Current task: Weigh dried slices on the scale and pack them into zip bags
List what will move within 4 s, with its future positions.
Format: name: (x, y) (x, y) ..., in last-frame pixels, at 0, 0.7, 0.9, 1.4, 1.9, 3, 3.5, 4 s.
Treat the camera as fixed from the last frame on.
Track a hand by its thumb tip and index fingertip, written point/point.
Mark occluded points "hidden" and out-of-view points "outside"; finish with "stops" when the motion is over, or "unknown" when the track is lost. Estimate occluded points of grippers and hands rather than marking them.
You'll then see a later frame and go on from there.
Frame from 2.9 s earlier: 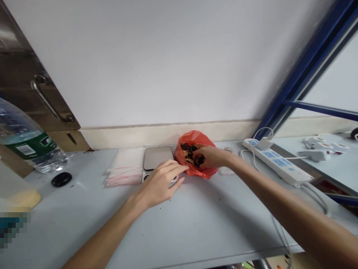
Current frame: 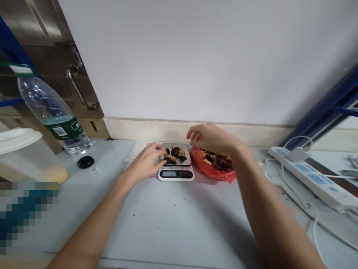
clear zip bag: hidden hidden hidden hidden hidden (146, 148) (159, 151) (150, 152)
left hand: (165, 160)/(168, 157) (164, 159)/(165, 156) (164, 157)/(164, 157) (153, 157)/(155, 158) (143, 157)/(151, 156) (153, 142)/(153, 139) (170, 162)/(162, 127) (156, 164)/(151, 141)
right hand: (196, 144)/(186, 141) (171, 147)/(164, 145) (174, 141)/(168, 132) (219, 152)/(207, 151) (189, 157)/(179, 148) (160, 148)/(160, 155) (155, 150)/(162, 148) (168, 161)/(169, 150)

